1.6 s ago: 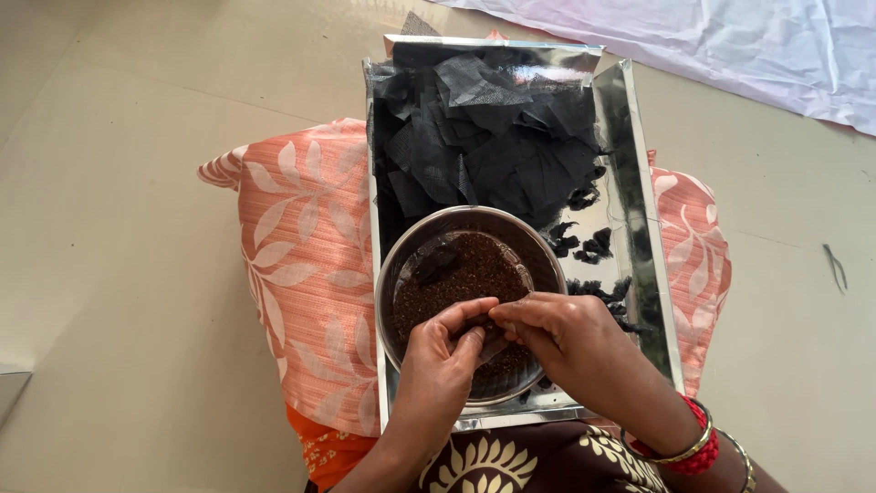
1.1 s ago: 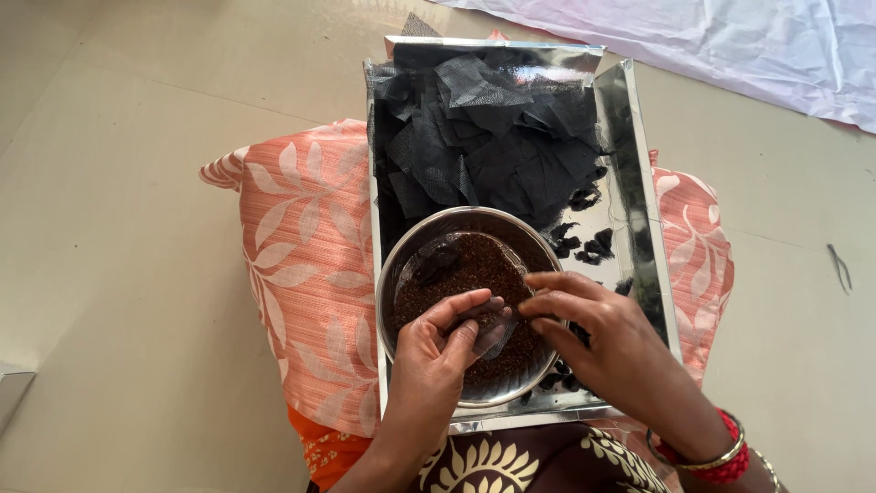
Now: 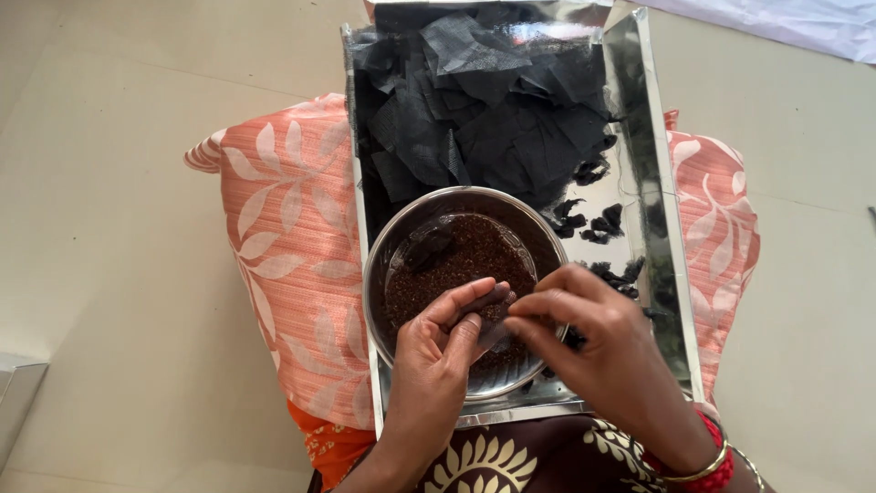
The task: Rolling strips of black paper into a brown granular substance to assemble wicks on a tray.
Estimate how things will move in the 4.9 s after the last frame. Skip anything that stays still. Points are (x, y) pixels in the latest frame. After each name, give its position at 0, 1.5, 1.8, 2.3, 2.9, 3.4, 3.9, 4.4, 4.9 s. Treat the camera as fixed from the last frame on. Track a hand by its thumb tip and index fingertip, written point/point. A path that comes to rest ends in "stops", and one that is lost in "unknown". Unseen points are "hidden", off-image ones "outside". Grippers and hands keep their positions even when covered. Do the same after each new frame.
small black paper piece: (493, 326) (494, 317) (492, 316) (488, 313) (492, 320) (489, 306) (501, 321) (515, 311) (507, 317)
left hand: (478, 312)/(498, 280) (475, 312)/(492, 281) (475, 310)/(492, 281) (473, 308)/(488, 280) (483, 323)/(484, 279) (479, 312)/(477, 288) (494, 323)/(498, 313) (496, 329)/(496, 294) (498, 324)/(503, 307)
right hand: (517, 324)/(518, 305) (522, 305)/(511, 281) (513, 309)/(509, 291) (514, 329)/(508, 310) (514, 326)/(519, 320) (519, 319)/(511, 301) (514, 326)/(507, 314) (529, 321)/(520, 310) (520, 327)/(512, 316)

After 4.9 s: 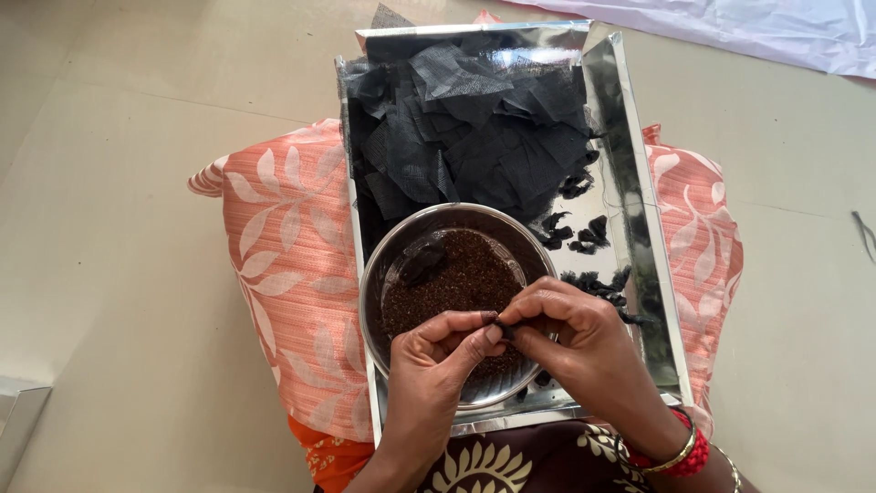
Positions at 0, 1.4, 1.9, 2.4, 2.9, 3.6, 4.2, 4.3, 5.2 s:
small black paper piece: (501, 326) (501, 343) (504, 338) (502, 344) (506, 347) (522, 351) (506, 356) stops
left hand: (492, 332)/(498, 316) (493, 344)/(504, 335) (496, 344)/(503, 330) (498, 348)/(499, 342) (504, 354)/(497, 338) (516, 368)/(517, 357) (498, 350)/(484, 340) (503, 360)/(497, 352) (501, 360)/(493, 345)
right hand: (514, 335)/(506, 324) (516, 357)/(502, 345) (515, 340)/(504, 329) (530, 358)/(510, 340) (518, 340)/(509, 339) (527, 344)/(535, 376) (529, 372)/(512, 342) (526, 362)/(523, 355) (523, 363)/(521, 347)

